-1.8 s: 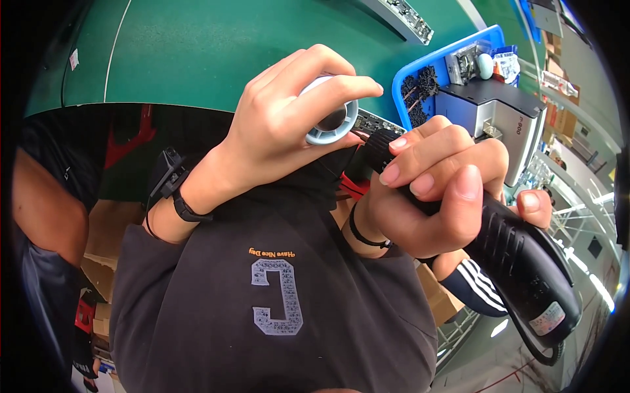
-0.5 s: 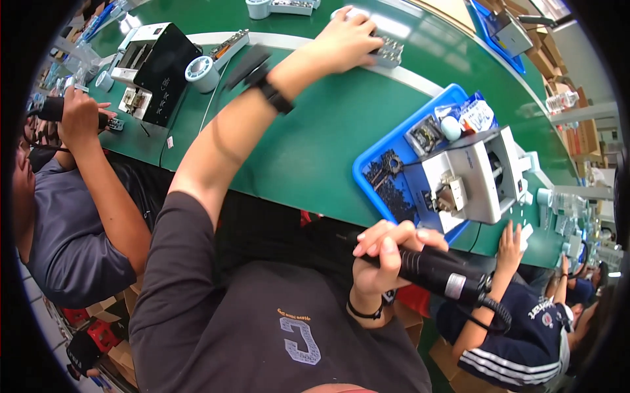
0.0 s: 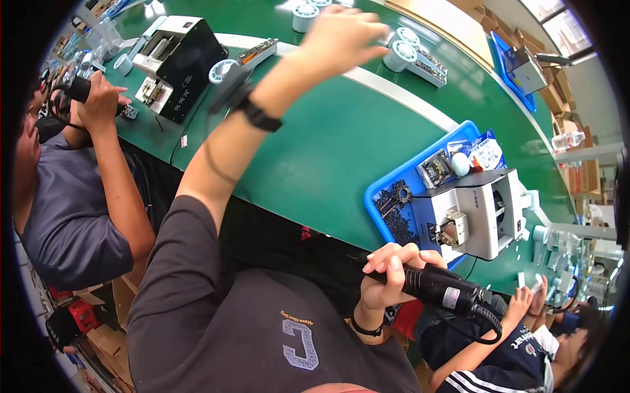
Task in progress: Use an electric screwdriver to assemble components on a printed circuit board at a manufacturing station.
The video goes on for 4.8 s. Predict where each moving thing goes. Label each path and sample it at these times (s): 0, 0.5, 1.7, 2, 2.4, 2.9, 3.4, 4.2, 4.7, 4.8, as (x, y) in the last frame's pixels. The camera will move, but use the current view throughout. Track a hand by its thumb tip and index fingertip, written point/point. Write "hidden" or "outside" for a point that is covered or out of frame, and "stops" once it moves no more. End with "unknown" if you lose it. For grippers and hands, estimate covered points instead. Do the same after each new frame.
black electric screwdriver: (425, 283) (407, 285) (462, 288) (465, 291) (485, 306) (515, 284) (501, 260) (441, 273) (426, 263) (425, 264)
light blue fan housing with circuit board: (242, 62) (253, 82) (347, 223) (346, 223) (349, 230) (358, 226) (358, 223) (348, 221) stops
left hand: (384, 55)/(383, 38) (259, 83)/(253, 78) (334, 236)/(337, 217) (332, 237)/(336, 220) (324, 241)/(336, 222) (329, 235)/(344, 218) (333, 232)/(345, 216) (337, 236)/(343, 219) stops
right hand: (392, 259)/(429, 249) (372, 257)/(407, 243) (476, 277)/(491, 250) (480, 285)/(501, 258) (511, 306)/(523, 284) (541, 272)/(534, 263) (504, 230)/(499, 228) (445, 261)/(498, 243) (421, 240)/(466, 224) (419, 241)/(462, 227)

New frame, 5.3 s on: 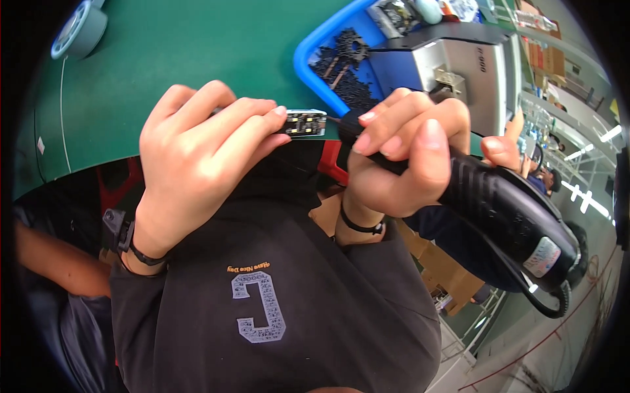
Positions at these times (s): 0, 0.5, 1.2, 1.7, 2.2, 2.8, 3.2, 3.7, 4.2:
black electric screwdriver: (463, 185) (543, 186) (485, 216) (454, 213) (442, 211) (511, 219) (541, 159) (458, 234) (371, 227)
light blue fan housing with circuit board: (288, 123) (281, 120) (287, 122) (287, 123) (287, 123) (272, 125) (261, 127) (247, 129) (244, 131)
right hand: (428, 133)/(501, 116) (559, 177)/(540, 175) (525, 221)/(557, 205) (436, 186)/(521, 160) (420, 171)/(491, 164) (539, 211)/(554, 200) (546, 126)/(543, 115) (501, 249)/(569, 233) (370, 189)/(515, 58)

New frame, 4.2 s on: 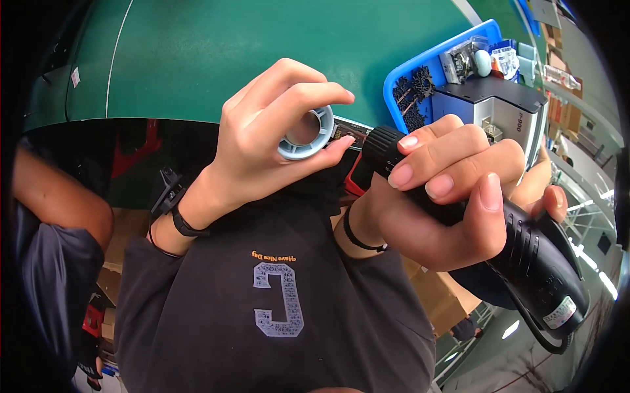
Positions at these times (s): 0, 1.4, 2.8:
black electric screwdriver: (487, 228) (521, 251) (470, 256)
left hand: (343, 135)/(349, 98) (326, 132)/(331, 94) (338, 146)/(343, 99)
right hand: (486, 207)/(563, 167) (542, 250)/(564, 242) (485, 266)/(571, 244)

